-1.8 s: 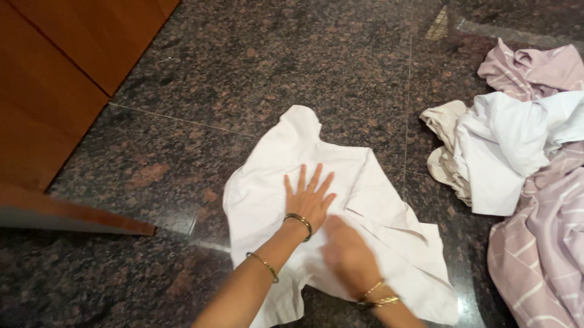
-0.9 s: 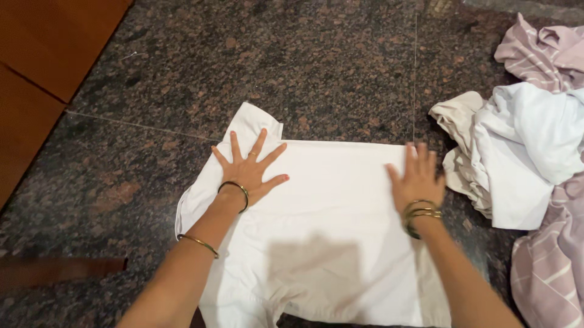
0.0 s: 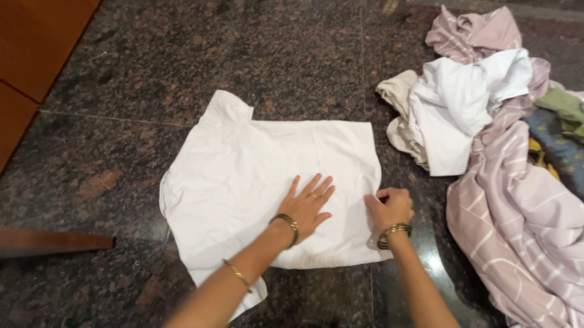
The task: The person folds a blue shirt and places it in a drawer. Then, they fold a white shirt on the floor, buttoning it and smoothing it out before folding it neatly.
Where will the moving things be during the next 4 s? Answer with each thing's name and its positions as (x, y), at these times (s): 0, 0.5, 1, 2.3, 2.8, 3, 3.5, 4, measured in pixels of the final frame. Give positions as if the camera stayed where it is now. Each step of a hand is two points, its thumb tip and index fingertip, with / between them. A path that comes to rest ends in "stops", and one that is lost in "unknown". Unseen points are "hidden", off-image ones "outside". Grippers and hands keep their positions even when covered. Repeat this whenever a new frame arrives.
white short-sleeved collared shirt: (274, 191) (268, 192) (272, 192) (291, 195) (290, 192) (292, 197) stops
left hand: (329, 214)/(331, 185) (339, 222)/(345, 196) (344, 229)/(346, 202) outside/(247, 301) (243, 233)/(240, 206) (242, 233)/(235, 184) (266, 176)/(255, 151) (233, 150)/(220, 135)
right hand: (368, 196)/(383, 194) (346, 208)/(345, 184) (346, 199)/(356, 173) (273, 239)/(278, 205) (278, 226)/(282, 193) (258, 216)/(252, 188) (262, 183)/(258, 155) (327, 149)/(330, 128)

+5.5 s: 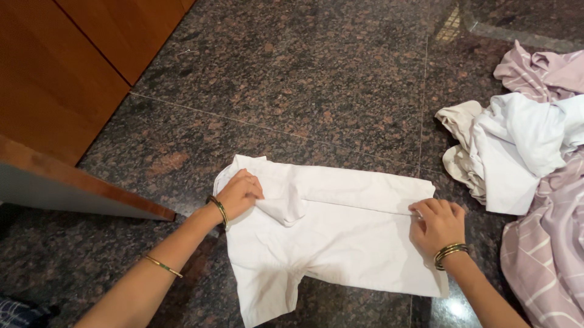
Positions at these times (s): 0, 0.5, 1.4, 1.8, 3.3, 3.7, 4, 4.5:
white short-sleeved collared shirt: (328, 228) (323, 229) (331, 230) (336, 232) (328, 226) (326, 222) (326, 222) (328, 197)
left hand: (251, 199)/(257, 202) (301, 200)/(302, 173) (257, 216)/(264, 205) (261, 196)/(249, 198) (300, 216)/(298, 182) (231, 279)/(254, 259) (253, 281)/(268, 269) (269, 185)/(268, 191)
right hand: (419, 219)/(414, 213) (330, 197)/(341, 172) (307, 207)/(296, 189) (296, 188)/(303, 190) (311, 220)/(327, 186) (377, 279)/(357, 254) (411, 268)/(395, 252) (427, 218)/(431, 215)

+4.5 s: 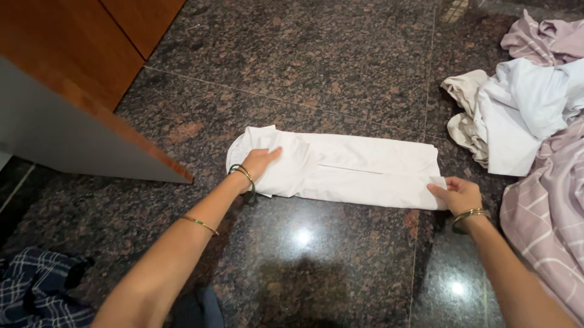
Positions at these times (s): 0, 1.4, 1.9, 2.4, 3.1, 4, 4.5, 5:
left hand: (279, 156)/(278, 163) (310, 186)/(310, 179) (264, 179)/(248, 168) (262, 167)/(254, 175) (264, 165)/(264, 160) (263, 143)/(280, 152) (272, 159)/(262, 149) (315, 158)/(309, 137)
right hand: (431, 187)/(435, 184) (339, 188)/(345, 169) (396, 191)/(411, 169) (396, 190)/(411, 168) (383, 187)/(390, 171) (312, 146)/(313, 139) (314, 183)/(306, 172) (326, 163)/(334, 144)

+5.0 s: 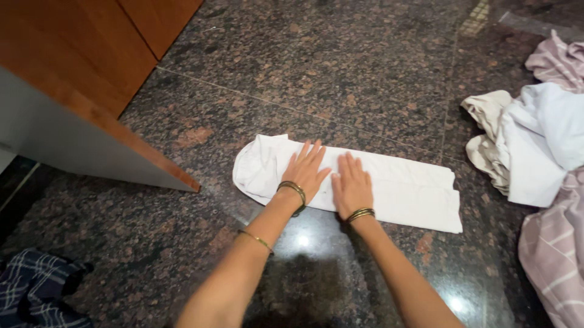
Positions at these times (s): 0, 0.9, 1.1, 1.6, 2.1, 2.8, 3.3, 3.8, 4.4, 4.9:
white short-sleeved collared shirt: (345, 184) (377, 197) (368, 198) (342, 195) (332, 194) (337, 195) (338, 197) (337, 206) (365, 162) (349, 191)
left hand: (326, 171)/(321, 148) (352, 207)/(355, 177) (378, 219)/(384, 196) (296, 169)/(294, 175) (297, 177)/(291, 163) (335, 190)/(329, 165) (335, 195)/(337, 171) (324, 213)/(315, 203) (300, 112)/(321, 125) (328, 208)/(307, 195)
right hand: (336, 176)/(345, 157) (468, 199)/(494, 195) (433, 179)/(459, 160) (317, 192)/(324, 172) (361, 202)/(376, 179) (372, 226)/(395, 202) (388, 228)/(390, 208) (372, 211)/(370, 204) (355, 220)/(335, 210) (351, 213)/(367, 187)

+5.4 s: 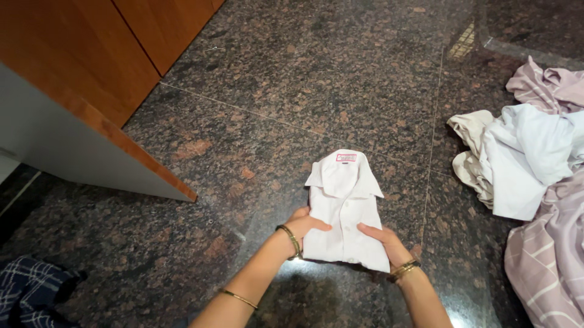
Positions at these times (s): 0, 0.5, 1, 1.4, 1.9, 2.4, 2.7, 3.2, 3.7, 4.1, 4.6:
white short-sleeved collared shirt: (345, 211) (290, 164) (264, 151) (248, 145) (234, 146) stops
white collared shirt with pink label: (520, 162) (520, 162) (520, 162) (520, 162) (458, 173) (336, 234) (343, 228) (379, 174) (356, 264) (354, 264) (344, 244)
left hand: (329, 226)/(328, 212) (262, 178)/(255, 160) (281, 167)/(280, 148) (293, 155)/(277, 141) (356, 152)/(359, 165) (319, 222)/(337, 198) (348, 178)/(359, 166) (376, 201)/(387, 186) (335, 181)/(331, 175) (354, 173)/(353, 167) (315, 160)/(309, 154)
right hand: (359, 228)/(352, 228) (316, 201)/(324, 185) (500, 212)/(513, 202) (448, 208)/(451, 193) (390, 220)/(380, 207) (377, 226)/(396, 205) (375, 187)/(383, 192) (416, 159)/(423, 130) (395, 237)/(384, 240) (401, 226)/(410, 188) (426, 186)/(425, 174)

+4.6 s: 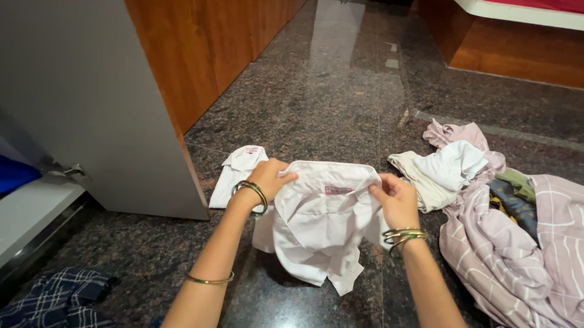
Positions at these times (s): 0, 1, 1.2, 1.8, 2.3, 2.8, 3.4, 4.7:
white collared shirt with pink label: (321, 220) (327, 219) (335, 220) (334, 225) (362, 162) (317, 195) stops
left hand: (298, 175)/(294, 174) (292, 154)/(297, 157) (290, 176)/(296, 163) (288, 219)/(293, 204) (322, 114)/(331, 103) (287, 245)/(295, 236) (286, 246)/(281, 246) (310, 265)/(315, 255)
right hand: (370, 188)/(368, 182) (388, 185)/(384, 183) (391, 189)/(383, 184) (387, 241)/(388, 234) (423, 119)/(421, 111) (382, 260)/(367, 246) (377, 254)/(379, 255) (331, 268)/(326, 253)

